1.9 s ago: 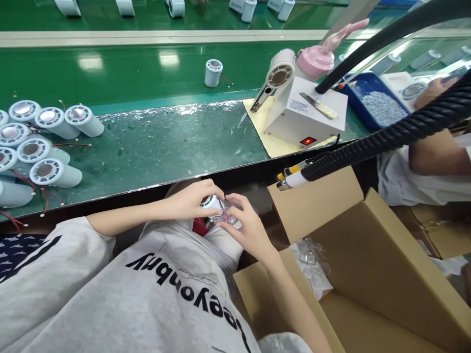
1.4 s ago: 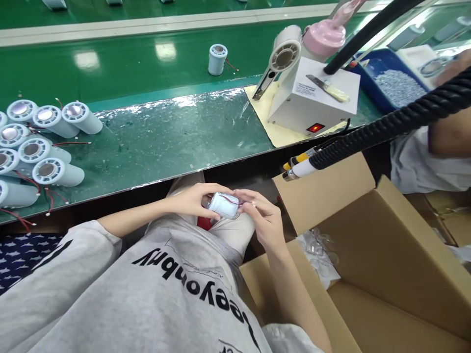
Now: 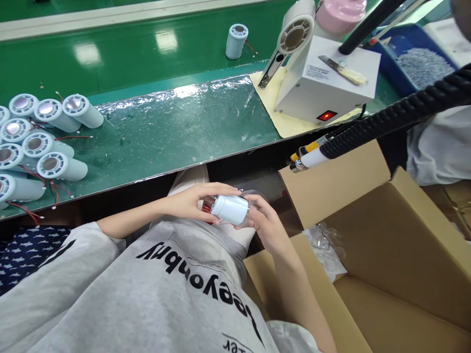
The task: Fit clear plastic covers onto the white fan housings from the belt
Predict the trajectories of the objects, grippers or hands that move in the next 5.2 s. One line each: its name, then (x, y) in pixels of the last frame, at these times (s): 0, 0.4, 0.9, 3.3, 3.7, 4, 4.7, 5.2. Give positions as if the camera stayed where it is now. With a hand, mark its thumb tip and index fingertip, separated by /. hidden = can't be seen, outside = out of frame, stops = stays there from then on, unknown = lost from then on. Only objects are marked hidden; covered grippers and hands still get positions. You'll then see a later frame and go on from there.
white fan housing: (230, 209) (232, 211) (231, 209) (195, 42) stops
white fan housing: (82, 111) (82, 111) (82, 111) (70, 112) (170, 147) (211, 197) (229, 192) (231, 200)
clear plastic cover: hidden hidden hidden hidden hidden (241, 179) (245, 197) (248, 206)
left hand: (220, 225)/(244, 197) (219, 226)/(245, 199) (224, 226)/(243, 197) (101, 115)/(81, 112) (175, 137)/(184, 150) (227, 194)/(226, 193) (227, 210)/(240, 180) (224, 219)/(246, 187)
right hand: (246, 207)/(240, 201) (252, 196)/(235, 208) (256, 205)/(227, 213) unknown

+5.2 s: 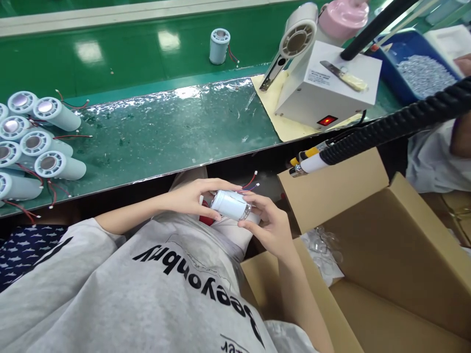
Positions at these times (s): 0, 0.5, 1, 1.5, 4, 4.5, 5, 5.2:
white fan housing: (230, 204) (230, 206) (231, 209) (231, 212) (206, 38) stops
white fan housing: (57, 114) (57, 114) (57, 114) (57, 114) (11, 115) (180, 168) (219, 189) (223, 196)
clear plastic cover: hidden hidden hidden hidden hidden (282, 218) (238, 196) (238, 203)
left hand: (222, 222)/(245, 190) (220, 222)/(244, 193) (219, 223)/(245, 195) (219, 227)/(245, 200) (87, 118)/(63, 110) (192, 151)/(196, 170) (227, 201)/(230, 185) (224, 213)/(233, 187)
right hand: (235, 221)/(240, 200) (242, 214)/(242, 198) (250, 201)/(239, 204) (250, 194)/(227, 210) unknown

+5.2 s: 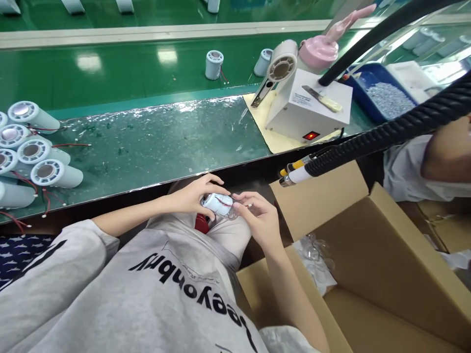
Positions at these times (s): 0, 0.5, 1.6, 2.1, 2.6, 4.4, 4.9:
white fan housing: (219, 204) (223, 204) (224, 213) (226, 212) (264, 193) (288, 208) (282, 194)
clear plastic cover: (233, 211) (237, 212) (240, 219) (242, 220) (263, 203) hidden hidden
left hand: (220, 221)/(228, 196) (218, 219)/(232, 191) (215, 230)/(237, 201) (215, 229)/(238, 196) (271, 198)/(274, 185) (253, 192)/(251, 195) (231, 182)/(231, 186)
right hand: (233, 202)/(237, 214) (226, 221)/(229, 206) (240, 211)/(236, 206) (245, 199)/(233, 210) (267, 189)/(254, 192) (315, 244)/(310, 250) (323, 236)/(317, 244)

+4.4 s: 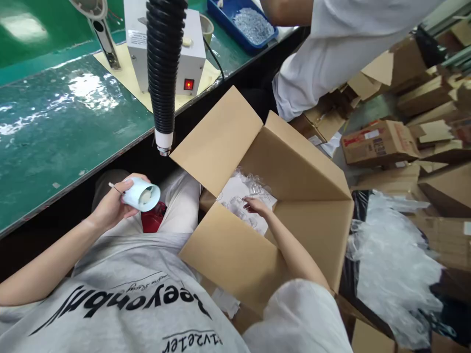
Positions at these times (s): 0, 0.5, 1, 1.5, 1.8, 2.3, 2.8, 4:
white fan housing: (141, 194) (111, 196) (122, 223) (120, 215) (117, 211) (111, 224) (114, 227) (109, 224)
clear plastic cover: hidden (246, 191) (161, 192) (135, 213) (138, 210) (135, 218) stops
left hand: (137, 183)/(147, 184) (108, 185)/(122, 185) (139, 209)/(144, 211) (126, 233)/(137, 197) (117, 230)/(131, 191) (108, 248)/(123, 204) (110, 249)/(124, 205) (103, 245)/(123, 201)
right hand: (244, 189)/(244, 195) (246, 180)/(246, 188) (152, 206)/(146, 199) (129, 201)/(140, 213) (132, 225)/(125, 209) (126, 235)/(129, 208) (123, 226)/(133, 208) (126, 248)/(119, 223)

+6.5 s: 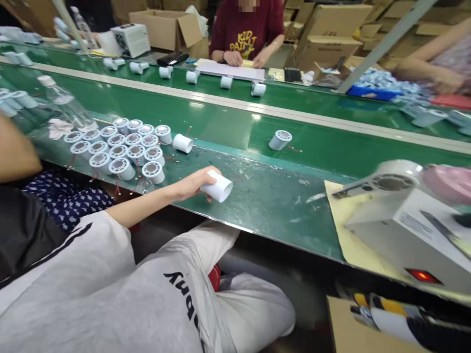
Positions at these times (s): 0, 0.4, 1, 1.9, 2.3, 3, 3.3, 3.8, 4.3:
white fan housing: (217, 185) (247, 262) (262, 266) (266, 280) (264, 286) (261, 289) (259, 290) (261, 290) (263, 293)
clear plastic cover: hidden (279, 272) (273, 285) (279, 301) (279, 308) (276, 310) (274, 310) (274, 310) (279, 313)
left hand: (216, 183)/(219, 179) (267, 262)/(258, 262) (264, 282)/(271, 268) (254, 297)/(280, 272) (248, 300)/(283, 286) (245, 299)/(281, 288) (242, 300)/(280, 289) (248, 300)/(277, 286) (244, 300)/(282, 286)

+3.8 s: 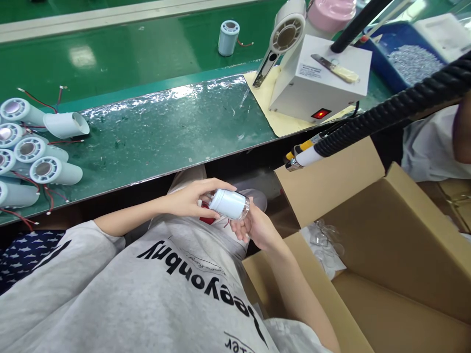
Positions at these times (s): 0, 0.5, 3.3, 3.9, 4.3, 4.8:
white fan housing: (229, 204) (230, 205) (193, 46) stops
white fan housing: (66, 125) (66, 125) (195, 187) (207, 204) (221, 191) (221, 200)
clear plastic cover: hidden hidden (256, 212) (233, 189) (236, 199) (235, 205)
left hand: (221, 218)/(237, 193) (218, 221)/(240, 190) (204, 169)/(206, 184) (219, 194)/(219, 201) (227, 207)/(229, 183) (218, 215)/(230, 191)
right hand: (240, 192)/(230, 212) (237, 219)/(235, 194) (250, 215)/(243, 197) (230, 195)/(221, 187) (232, 198)/(233, 205) (238, 199)/(238, 211)

